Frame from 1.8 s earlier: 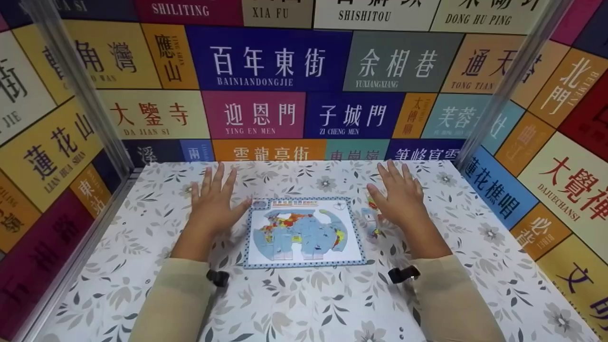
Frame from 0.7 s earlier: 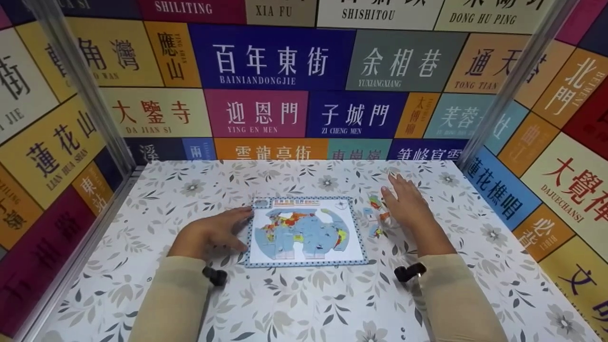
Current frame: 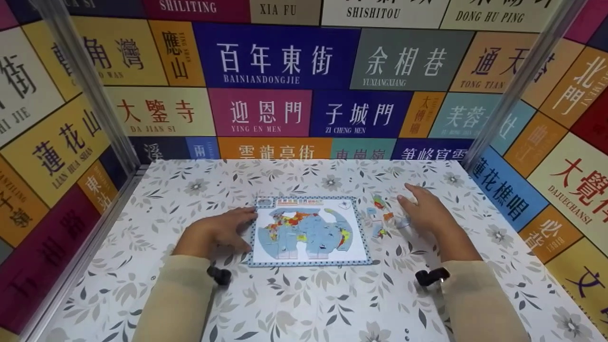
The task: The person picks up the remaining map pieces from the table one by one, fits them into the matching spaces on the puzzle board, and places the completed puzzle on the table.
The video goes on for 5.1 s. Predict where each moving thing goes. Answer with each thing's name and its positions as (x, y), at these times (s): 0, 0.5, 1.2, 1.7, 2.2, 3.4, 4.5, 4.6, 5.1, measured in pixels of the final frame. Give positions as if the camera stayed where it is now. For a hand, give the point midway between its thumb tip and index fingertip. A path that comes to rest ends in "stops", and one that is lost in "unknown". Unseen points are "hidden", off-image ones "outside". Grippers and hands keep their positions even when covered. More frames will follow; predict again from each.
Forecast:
blue ocean puzzle piece: (403, 221) (403, 221) (404, 222) (403, 222) (397, 221) (353, 227) (333, 240) (332, 242) (329, 248)
right hand: (406, 185) (410, 207) (407, 218) (409, 218) (401, 216) (357, 223) (341, 237) (341, 240) (341, 249)

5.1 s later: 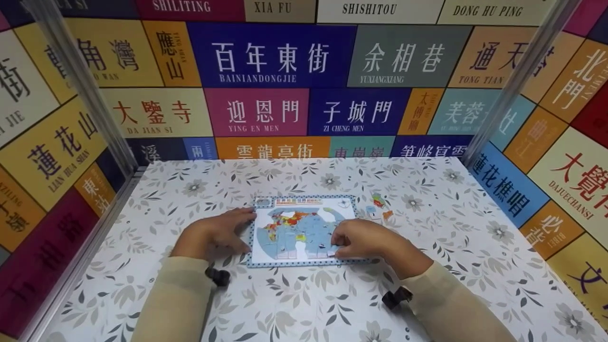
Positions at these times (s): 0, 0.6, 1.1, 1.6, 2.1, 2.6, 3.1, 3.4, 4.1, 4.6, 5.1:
right hand: (341, 248) (341, 250) (341, 249) (341, 250) (341, 250) (343, 248) (366, 213) (377, 207) (392, 202) (395, 208) (394, 211)

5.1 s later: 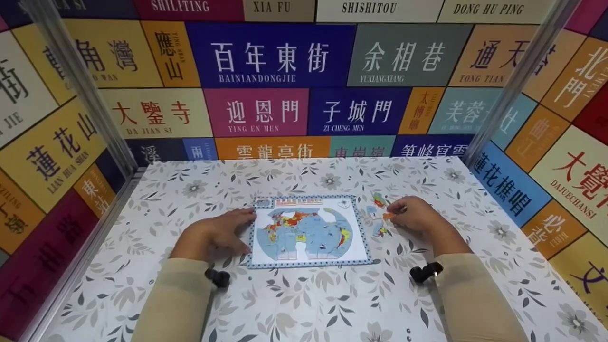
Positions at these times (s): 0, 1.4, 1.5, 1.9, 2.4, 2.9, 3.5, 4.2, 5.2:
orange and blue puzzle piece: (388, 215) (382, 210) (379, 210) (366, 207) (339, 204) (307, 205) (289, 207) (285, 214) (284, 215)
right hand: (395, 211) (388, 207) (386, 206) (374, 204) (346, 202) (314, 203) (297, 206) (294, 211) (294, 212)

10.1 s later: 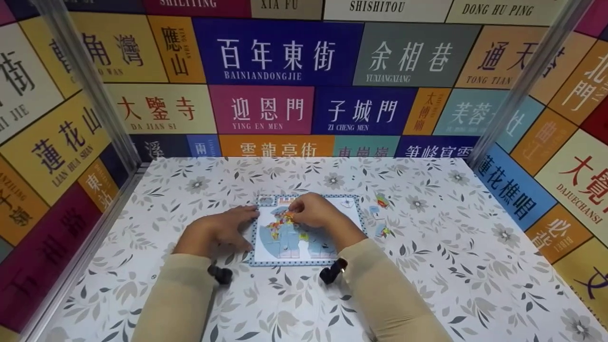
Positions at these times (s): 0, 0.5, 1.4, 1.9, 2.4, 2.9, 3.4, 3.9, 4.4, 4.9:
right hand: (296, 211) (296, 210) (298, 208) (311, 197) (347, 190) (372, 192) (379, 203) (379, 207) (380, 208) (370, 204)

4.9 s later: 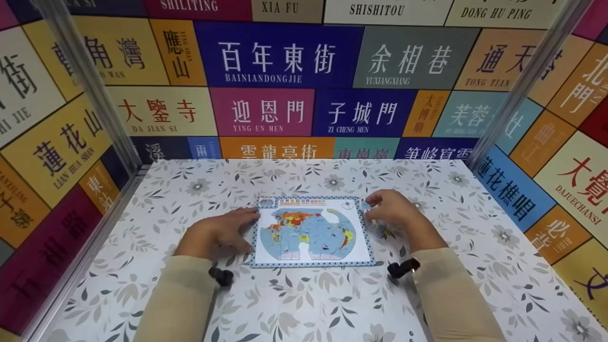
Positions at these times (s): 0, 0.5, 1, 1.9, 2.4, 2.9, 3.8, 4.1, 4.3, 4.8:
pale blue and white puzzle piece: (367, 208) (349, 210) (323, 221) (306, 245) stops
right hand: (370, 205) (351, 207) (325, 219) (308, 244) (309, 247) (310, 246) (315, 248) stops

